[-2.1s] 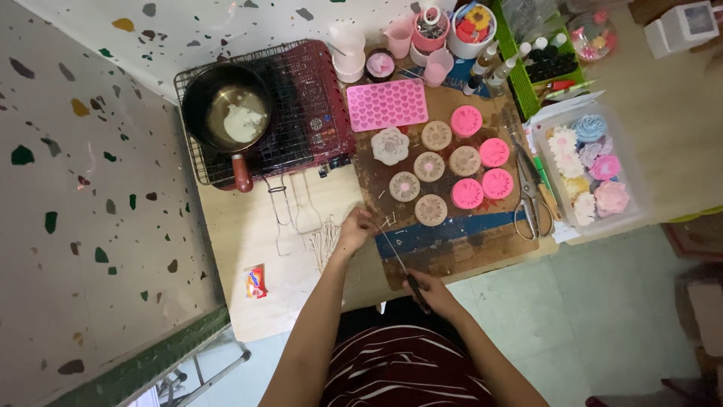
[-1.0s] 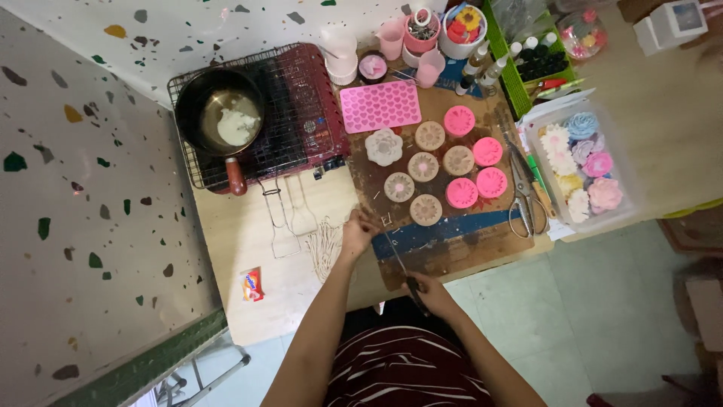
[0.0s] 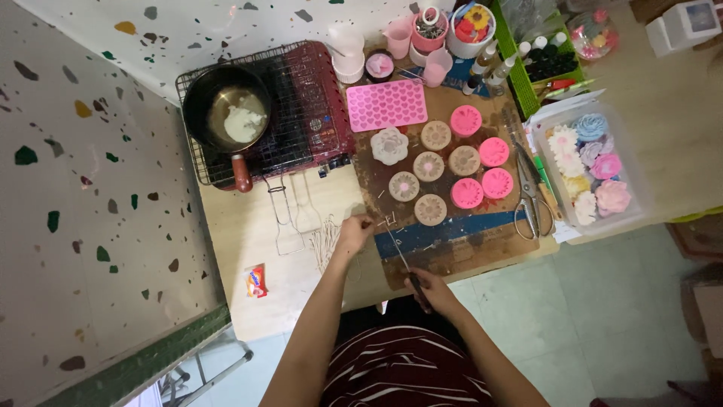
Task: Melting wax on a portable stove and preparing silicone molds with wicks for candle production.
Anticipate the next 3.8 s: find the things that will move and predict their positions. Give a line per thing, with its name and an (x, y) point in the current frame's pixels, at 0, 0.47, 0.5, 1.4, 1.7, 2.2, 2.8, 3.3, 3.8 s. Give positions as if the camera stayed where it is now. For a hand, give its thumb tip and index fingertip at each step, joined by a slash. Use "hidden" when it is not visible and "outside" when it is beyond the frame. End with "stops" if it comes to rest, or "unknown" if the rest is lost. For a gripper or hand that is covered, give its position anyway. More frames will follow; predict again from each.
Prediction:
right hand: (406, 281)/(405, 270) (402, 284)/(400, 273) (402, 284)/(400, 273) (399, 284)/(397, 275) (406, 285)/(403, 274) (401, 283)/(400, 273) (396, 285)/(396, 274) (395, 284)/(393, 273) (396, 282)/(391, 276)

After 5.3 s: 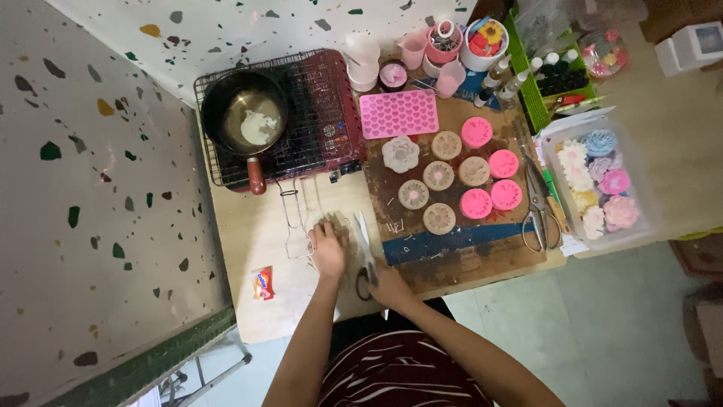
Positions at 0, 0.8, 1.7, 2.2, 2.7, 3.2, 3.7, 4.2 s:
black-handled scissors: (368, 261) (338, 265) (338, 265) (338, 265) (338, 265) hidden hidden hidden
bundle of white wicks: (317, 246) hidden hidden hidden (262, 246) stops
metal spoon: (351, 60) (351, 60) (351, 60) (351, 60) (351, 60) (351, 60) (301, 57) (237, 53)
left hand: (345, 236)/(332, 226) (320, 264)/(303, 253) unknown
right hand: (366, 282)/(373, 264) (382, 253)/(388, 251) (498, 80)/(492, 83) (305, 226)/(287, 240) (269, 248)/(257, 210) (311, 91)/(319, 92) (300, 50)/(304, 46) (251, 29)/(249, 24)

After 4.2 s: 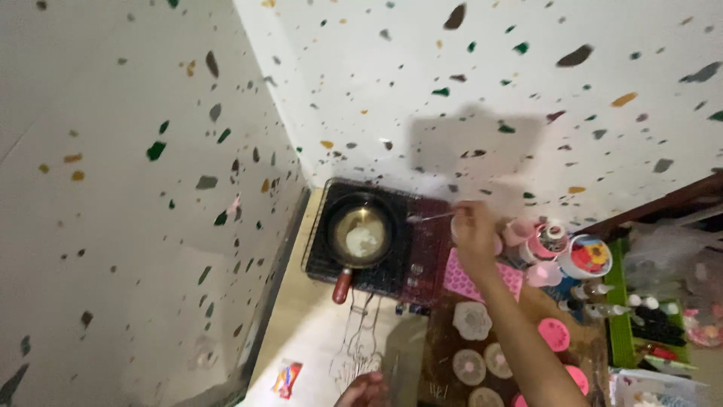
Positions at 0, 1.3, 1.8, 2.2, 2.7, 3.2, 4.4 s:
metal spoon: (432, 217) (374, 239) (375, 245) (391, 245) (392, 243) (366, 231) (468, 218)
left hand: (363, 379)/(376, 373) (385, 362)/(393, 361) (412, 316)/(400, 321) (424, 316)/(393, 304) (418, 308)/(405, 299) (420, 317)/(406, 296) (397, 370)/(390, 358)
right hand: (459, 214)/(458, 207) (384, 240)/(379, 238) (396, 258)/(384, 249) (408, 265)/(399, 255) (412, 268)/(402, 255) (382, 245)/(374, 236) (485, 241)/(484, 235)

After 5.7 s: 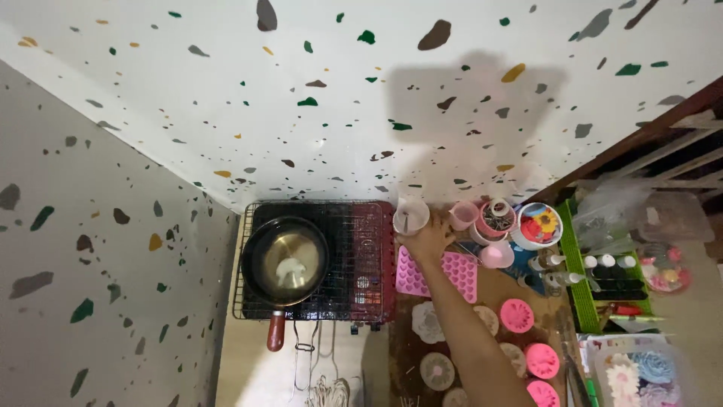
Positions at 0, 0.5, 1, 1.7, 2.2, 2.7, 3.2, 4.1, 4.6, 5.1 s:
black-handled scissors: hidden (364, 404) outside outside outside stops
bundle of white wicks: (329, 393) (329, 393) (329, 393) outside outside stops
metal spoon: (406, 222) (429, 267) (369, 373) stops
white plastic cup: (411, 216) (432, 262) (374, 366) stops
round beige silicone mold: (486, 320) (486, 320) (486, 320) (486, 320) (486, 320) (486, 320) (476, 313) (479, 312) outside outside
right hand: (396, 239)/(427, 208) (409, 282)/(438, 249) (362, 387)/(387, 353) outside outside outside outside outside outside outside

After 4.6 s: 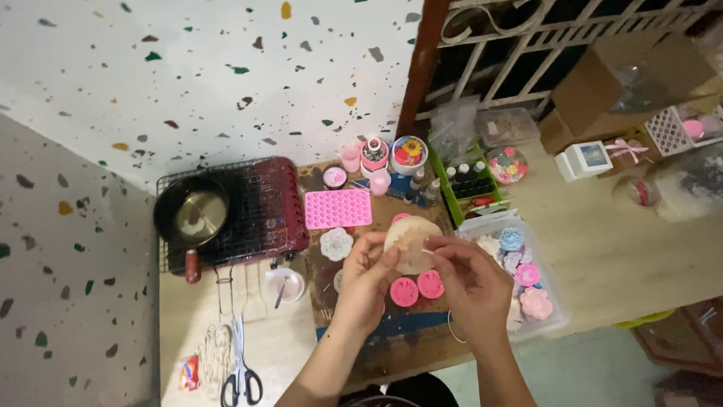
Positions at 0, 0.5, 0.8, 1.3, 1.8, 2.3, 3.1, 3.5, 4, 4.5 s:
round beige silicone mold: (412, 244) (419, 267) (418, 273) (414, 271) (424, 276) (423, 279) (426, 285) (428, 283) (424, 278) (419, 273)
left hand: (393, 247)/(394, 237) (401, 275)/(399, 261) (405, 286)/(399, 271) (395, 281)/(393, 268) (405, 287)/(401, 272) (412, 296)/(404, 281) (416, 302)/(408, 285) (413, 294)/(409, 276) (409, 284)/(404, 273) (400, 271)/(398, 264)
right hand: (439, 258)/(438, 253) (433, 283)/(437, 277) (431, 292)/(436, 285) (430, 297)/(438, 291) (432, 291)/(457, 277) (424, 292)/(458, 285) (425, 298)/(461, 293) (428, 296)/(462, 290) (423, 289)/(450, 282) (428, 283)/(453, 266)

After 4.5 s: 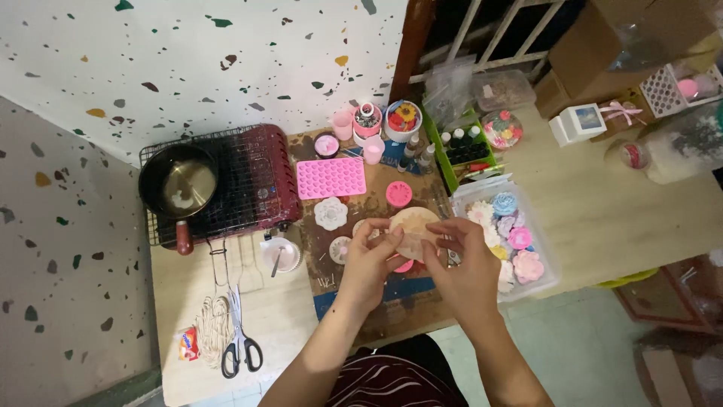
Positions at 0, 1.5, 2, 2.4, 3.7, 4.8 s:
round beige silicone mold: (415, 232) (375, 203) stops
round pink silicone mold: (399, 193) (400, 182) (419, 185) (305, 248) (368, 244) (421, 250)
left hand: (396, 230)/(394, 224) (350, 242)/(357, 243) (331, 236)/(336, 234) (303, 245)/(306, 240) (356, 249)/(364, 231) (408, 257)/(412, 237)
right hand: (425, 240)/(450, 223) (398, 191)/(416, 174) (418, 196)/(426, 186) (343, 259)/(344, 253) (386, 259)/(385, 240) (429, 257)/(452, 238)

